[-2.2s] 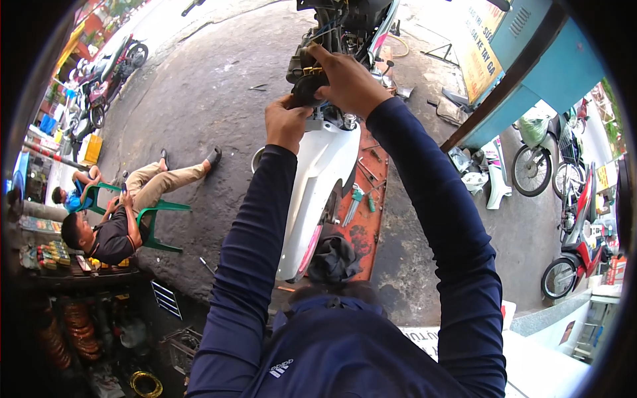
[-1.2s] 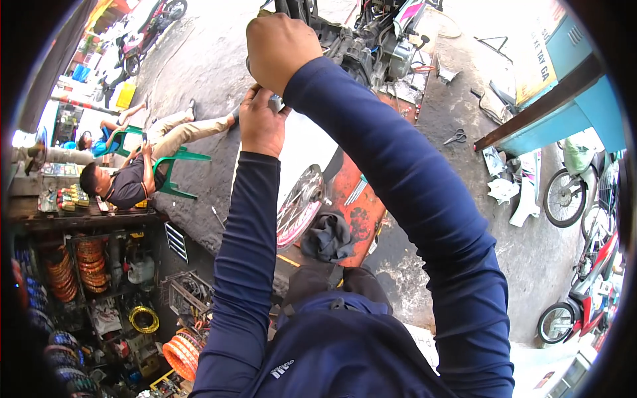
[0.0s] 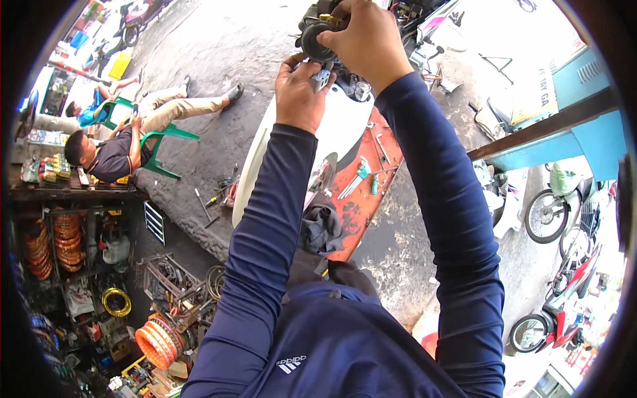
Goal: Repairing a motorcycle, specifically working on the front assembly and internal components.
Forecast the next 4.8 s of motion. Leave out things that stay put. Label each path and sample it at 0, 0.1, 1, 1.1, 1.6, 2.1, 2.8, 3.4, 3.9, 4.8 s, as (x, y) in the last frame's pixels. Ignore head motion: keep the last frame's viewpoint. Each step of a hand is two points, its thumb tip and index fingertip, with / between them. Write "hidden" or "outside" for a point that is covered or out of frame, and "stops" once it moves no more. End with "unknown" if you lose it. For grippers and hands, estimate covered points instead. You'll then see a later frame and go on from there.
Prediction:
round black horn: (317, 41) (316, 42) (314, 50) (314, 50) (316, 50) (312, 56) (315, 51) (310, 47) (316, 40) (298, 34)
left hand: (318, 63)/(307, 54) (315, 63)/(308, 55) (311, 72)/(318, 66) (310, 70)/(316, 64) (317, 69)/(318, 67) (319, 75)/(319, 70) (321, 71)/(320, 58) (314, 70)/(315, 63) (307, 58)/(337, 12) (293, 53)/(314, 7)
right hand: (338, 33)/(346, 26) (335, 34)/(343, 25) (316, 73)/(315, 80) (313, 74)/(313, 79) (310, 80)/(322, 74) (309, 89)/(323, 81) (310, 88)/(328, 74) (304, 82)/(311, 86) (313, 72)/(311, 73) (292, 75)/(305, 72)

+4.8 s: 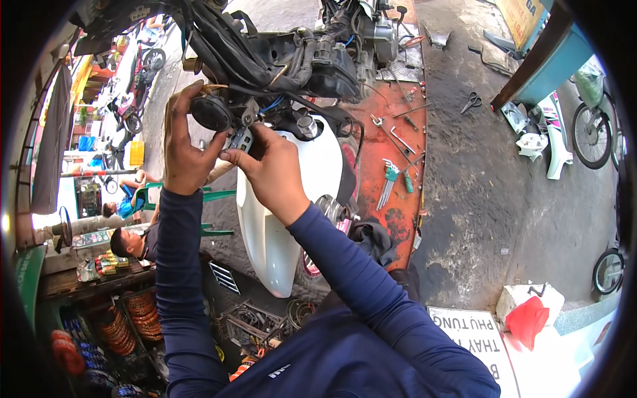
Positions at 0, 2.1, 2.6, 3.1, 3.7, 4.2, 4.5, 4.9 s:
round black horn: (211, 111) hidden hidden hidden (219, 105) (219, 105) (230, 102) (242, 95)
right hand: (227, 156)/(242, 139) (407, 108)/(408, 107) (405, 182)/(406, 181) (385, 232)/(385, 226) (318, 282)/(324, 276) (325, 178)/(332, 175) (337, 172)/(342, 169) (293, 203)/(297, 202)

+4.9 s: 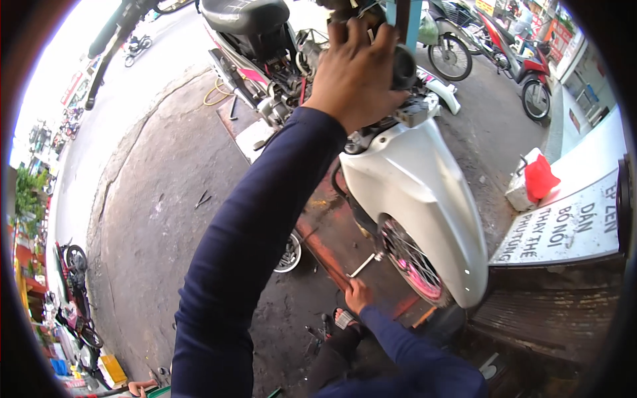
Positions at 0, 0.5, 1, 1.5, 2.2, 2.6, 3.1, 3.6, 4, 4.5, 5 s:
long black T-handle socket wrench: (346, 287) (410, 345) (588, 193) (558, 144) (550, 138) (534, 140) (514, 122) (514, 123) (512, 126) (516, 129) (516, 118)
round black horn: (402, 68) (389, 69) (383, 67) (383, 68) (398, 66) (405, 68) stops
left hand: (402, 87)/(392, 30) (392, 92)/(385, 38) (382, 92)/(396, 42) (378, 93)/(397, 43) (372, 75)/(378, 33) (404, 106)/(397, 104) (419, 105)/(394, 97) (417, 109)/(391, 96) (409, 110)/(388, 102) (410, 110)/(389, 100) (416, 113)/(400, 104)
right hand: (349, 286)/(350, 283) (404, 345)/(401, 350) (609, 201)/(595, 188) (570, 144)/(555, 134) (553, 148)/(546, 137) (566, 162)/(559, 142) (575, 157)/(571, 139) (572, 157)/(574, 143) (568, 157)/(567, 144) (562, 154)/(563, 144) (571, 144)/(568, 134)

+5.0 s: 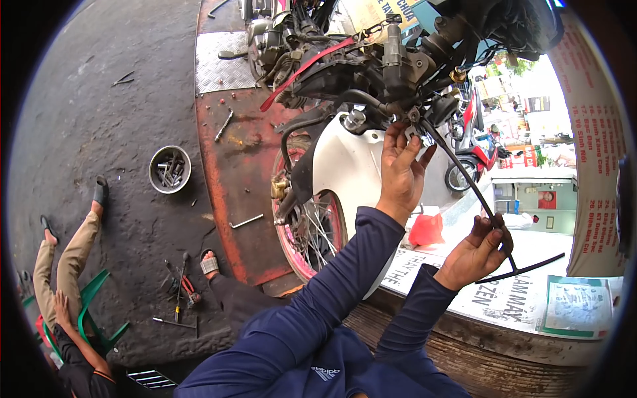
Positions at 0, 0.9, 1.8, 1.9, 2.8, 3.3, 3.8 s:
long black T-handle socket wrench: (478, 194) (468, 202) (474, 206) (475, 208) (480, 210) (478, 209) (475, 215)
left hand: (418, 139)/(404, 120) (411, 137)/(398, 120) (417, 135)/(397, 108) stops
right hand: (504, 234)/(504, 227) (487, 245)/(492, 239) (488, 231)/(495, 221) (484, 235)/(492, 225) (488, 217)/(495, 214) (484, 219)/(490, 213) (473, 221)/(482, 215)

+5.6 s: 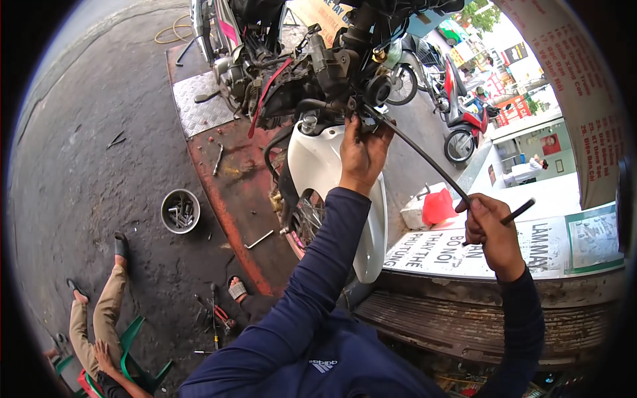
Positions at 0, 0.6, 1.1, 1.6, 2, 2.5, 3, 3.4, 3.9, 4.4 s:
long black T-handle socket wrench: (448, 179) (445, 182) (445, 181) (443, 182) (445, 185) (450, 214) (461, 198) (457, 189) (460, 192) (476, 223)
round black horn: (379, 90) (379, 90) (379, 90) (379, 90) (379, 90) (379, 90) (379, 90) (364, 82) (347, 79) (356, 82)
left hand: (356, 115)/(359, 105) (348, 110)/(357, 98) (351, 111)/(358, 104) (368, 117)/(364, 104) (353, 113)/(369, 107) (344, 104)/(351, 106) (335, 109)/(348, 109) (370, 79)/(364, 49) (357, 82)/(339, 52) (360, 80)/(352, 61)
right hand: (474, 202)/(464, 206) (485, 193)/(457, 193) (501, 203)/(497, 184) (465, 231)/(486, 210) (493, 215)/(463, 235) (471, 237)/(476, 230) (461, 230)/(456, 211) (456, 230)/(454, 225) (459, 231)/(457, 228) (496, 231)/(484, 236)

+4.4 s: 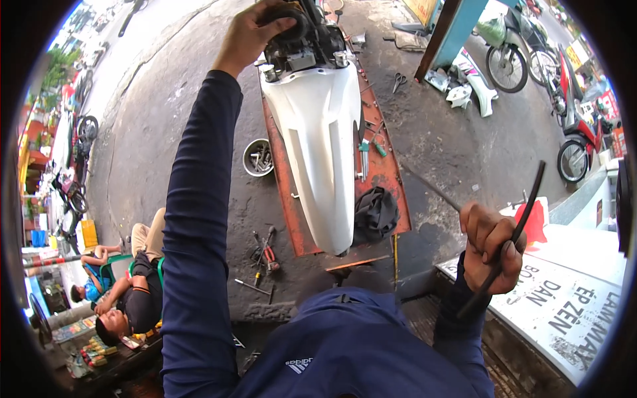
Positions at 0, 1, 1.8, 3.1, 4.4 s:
long black T-handle socket wrench: (468, 217) (406, 272) (443, 246) (449, 106) (318, 127)
round black horn: (285, 25) (275, 28) (272, 36) (288, 28) (310, 23)
left hand: (291, 21)/(291, 8) (252, 37)/(247, 26) (254, 42)/(239, 31) (282, 27)/(278, 20) (311, 19)/(304, 13)
right hand: (507, 252)/(482, 253) (399, 267)/(409, 272) (417, 245)/(427, 243) (503, 147)/(485, 138) (332, 163)/(321, 145)

